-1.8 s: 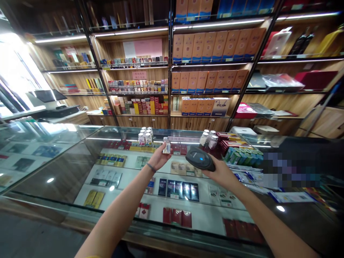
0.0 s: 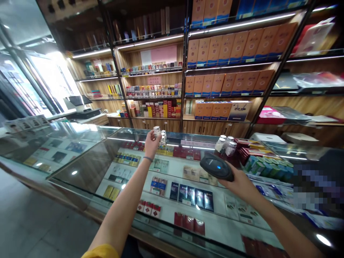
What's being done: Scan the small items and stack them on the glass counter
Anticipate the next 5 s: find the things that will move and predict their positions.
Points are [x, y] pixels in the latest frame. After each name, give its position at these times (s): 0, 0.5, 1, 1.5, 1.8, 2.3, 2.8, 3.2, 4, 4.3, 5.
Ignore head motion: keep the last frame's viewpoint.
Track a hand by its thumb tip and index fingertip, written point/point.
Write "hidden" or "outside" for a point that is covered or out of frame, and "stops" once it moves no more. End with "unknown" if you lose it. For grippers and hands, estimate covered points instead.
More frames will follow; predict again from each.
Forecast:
black barcode scanner: [216, 167] [217, 166] [218, 166] [248, 152] [275, 147] [271, 147] [262, 148] [234, 156] [209, 174] [209, 174] [219, 164]
small white-capped bottle: [157, 133] [154, 144] [160, 144] stops
small white-capped bottle: [220, 145] [220, 145] [220, 145] [220, 145] [220, 145] [221, 141] [216, 144] [189, 150] [176, 151] [176, 150] [154, 144]
left hand: [161, 136]/[156, 132] [159, 148]/[152, 143] [165, 149]/[159, 144] [172, 145]/[164, 138] [214, 146]/[210, 137] [236, 148]/[238, 146] [225, 146]/[222, 141] [187, 145]/[186, 140] [174, 145]/[176, 141] [173, 144]/[175, 141] [155, 143]/[152, 140]
right hand: [219, 178]/[216, 163] [219, 177]/[217, 164] [220, 176]/[218, 163] [242, 163]/[243, 157] [266, 157]/[271, 158] [267, 157]/[266, 151] [257, 158]/[257, 149] [232, 167]/[231, 154] [215, 187]/[207, 170] [216, 186]/[207, 169] [219, 175]/[217, 161]

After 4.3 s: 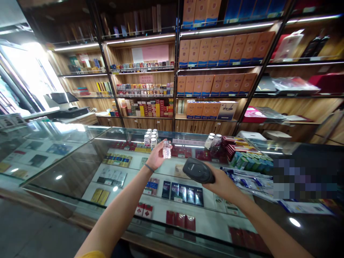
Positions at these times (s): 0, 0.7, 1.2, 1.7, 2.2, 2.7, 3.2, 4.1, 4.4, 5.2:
black barcode scanner: [198, 171] [207, 160] [211, 158] [239, 146] [249, 145] [245, 145] [223, 150] [203, 165] [208, 160] [214, 156]
small white-capped bottle: [167, 149] [145, 143] [145, 143] [146, 144] [146, 144] [146, 144] [146, 144] [146, 144] hidden hidden
small white-capped bottle: [209, 142] [209, 142] [209, 142] [209, 142] [209, 142] [208, 141] [176, 143] [167, 143] [154, 137] [145, 143]
left hand: [164, 143]/[166, 140] [146, 143]/[143, 139] [147, 144]/[142, 140] [177, 139]/[174, 133] [214, 146]/[206, 134] [210, 146]/[204, 138] [173, 144]/[176, 144] [163, 142]/[167, 142] [157, 142]/[156, 136] [154, 153]/[153, 148]
right hand: [204, 182]/[196, 166] [207, 171]/[206, 157] [211, 169]/[209, 154] [233, 155]/[237, 156] [242, 153]/[247, 155] [238, 154]/[240, 152] [219, 160]/[219, 152] [206, 177]/[201, 161] [207, 171]/[206, 156] [212, 166]/[211, 155]

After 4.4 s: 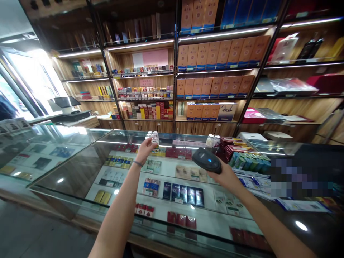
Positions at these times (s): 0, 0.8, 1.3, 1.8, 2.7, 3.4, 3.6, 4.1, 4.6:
black barcode scanner: [207, 160] [212, 156] [216, 154] [236, 146] [256, 142] [240, 145] [223, 150] [205, 166] [211, 160]
small white-capped bottle: [155, 138] [146, 144] stops
small bottle with yellow-green label: hidden [210, 140] [210, 140] [210, 140] [217, 140] [193, 146] [179, 147] [173, 148] [167, 142]
left hand: [158, 143]/[156, 138] [155, 154]/[154, 150] [153, 154]/[152, 149] [146, 142]/[147, 139] [216, 144]/[213, 134] [192, 144]/[189, 138] [177, 145]/[179, 140] [169, 144]/[173, 142] [163, 137]/[169, 135]
right hand: [206, 170]/[205, 157] [210, 166]/[210, 155] [212, 164]/[213, 155] [229, 155]/[234, 158] [248, 150]/[251, 151] [232, 153]/[236, 156] [218, 159]/[220, 156] [207, 177]/[201, 162] [211, 171]/[209, 156]

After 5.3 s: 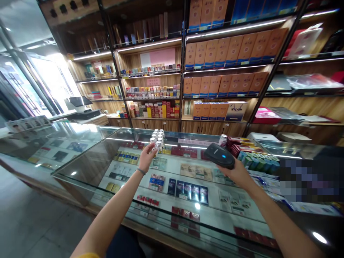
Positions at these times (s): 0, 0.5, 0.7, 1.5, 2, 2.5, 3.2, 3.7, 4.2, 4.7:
black barcode scanner: [220, 156] [222, 155] [222, 155] [224, 154] [228, 153] [263, 143] [271, 144] [245, 144] [213, 159] [215, 159]
small bottle with yellow-green label: [153, 144] [153, 146] [153, 147] [156, 152] [158, 149] stops
small bottle with pink label: [223, 140] [223, 140] [223, 140] [223, 140] [223, 140] [223, 140] [222, 140] [200, 140] [182, 142] [182, 141]
left hand: [157, 149]/[154, 144] [156, 152]/[155, 148] [155, 152]/[154, 148] [158, 153]/[155, 147] [161, 152]/[157, 147] [189, 144]/[186, 135] [226, 145]/[220, 137] [200, 142]/[200, 139] [179, 142]/[182, 141] [177, 140]/[181, 140]
right hand: [217, 165]/[217, 156] [216, 165]/[218, 158] [217, 165]/[219, 159] [219, 163]/[222, 161] [222, 161]/[226, 161] [251, 150]/[255, 159] [258, 150]/[261, 156] [238, 152]/[241, 159] [215, 170]/[211, 155] [216, 170]/[213, 154]

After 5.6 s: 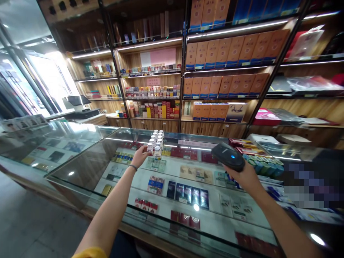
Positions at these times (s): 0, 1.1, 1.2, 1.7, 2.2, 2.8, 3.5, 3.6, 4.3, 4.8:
black barcode scanner: [228, 156] [266, 147] [274, 146] [308, 149] [302, 148] [274, 147] [210, 168] [210, 168] [219, 160] [222, 159]
small green gum pack: hidden hidden hidden [247, 162] [240, 160] [201, 152] [179, 152] [179, 152] [181, 150] [149, 146]
left hand: [152, 152]/[149, 147] [148, 145]/[142, 138] [160, 147]/[155, 142] [239, 162]/[246, 153] [238, 161]/[246, 155] [203, 147]/[199, 145] [179, 146]/[182, 146] [179, 146]/[182, 145] [180, 145]/[181, 140] [149, 143]/[149, 137]
right hand: [224, 165]/[225, 157] [255, 156]/[260, 161] [263, 156]/[267, 161] [291, 158]/[297, 167] [288, 157]/[292, 167] [261, 157]/[266, 165] [214, 179]/[210, 164] [214, 180]/[209, 166] [218, 172]/[216, 158] [219, 169]/[219, 161]

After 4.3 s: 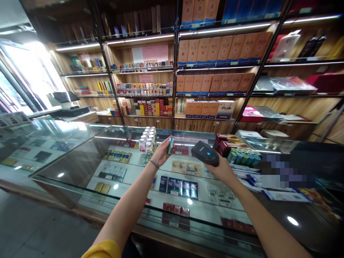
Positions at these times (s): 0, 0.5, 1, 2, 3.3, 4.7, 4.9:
black barcode scanner: [205, 153] [208, 152] [210, 153] [226, 145] [267, 140] [207, 154] [207, 154]
small green gum pack: [171, 145] [140, 142] [140, 149] stops
small green gum pack: hidden hidden hidden hidden [214, 145] [171, 147] [173, 148]
left hand: [170, 140]/[172, 136] [140, 139]/[140, 133] [140, 149]/[139, 144] [140, 145]/[136, 140] [218, 150]/[213, 142] [168, 143]/[172, 146] [170, 144]/[174, 146]
right hand: [204, 164]/[204, 151] [205, 161]/[206, 154] [205, 162]/[207, 156] [218, 153]/[222, 155] [254, 148]/[258, 156] [205, 163]/[204, 154] [204, 163]/[204, 154]

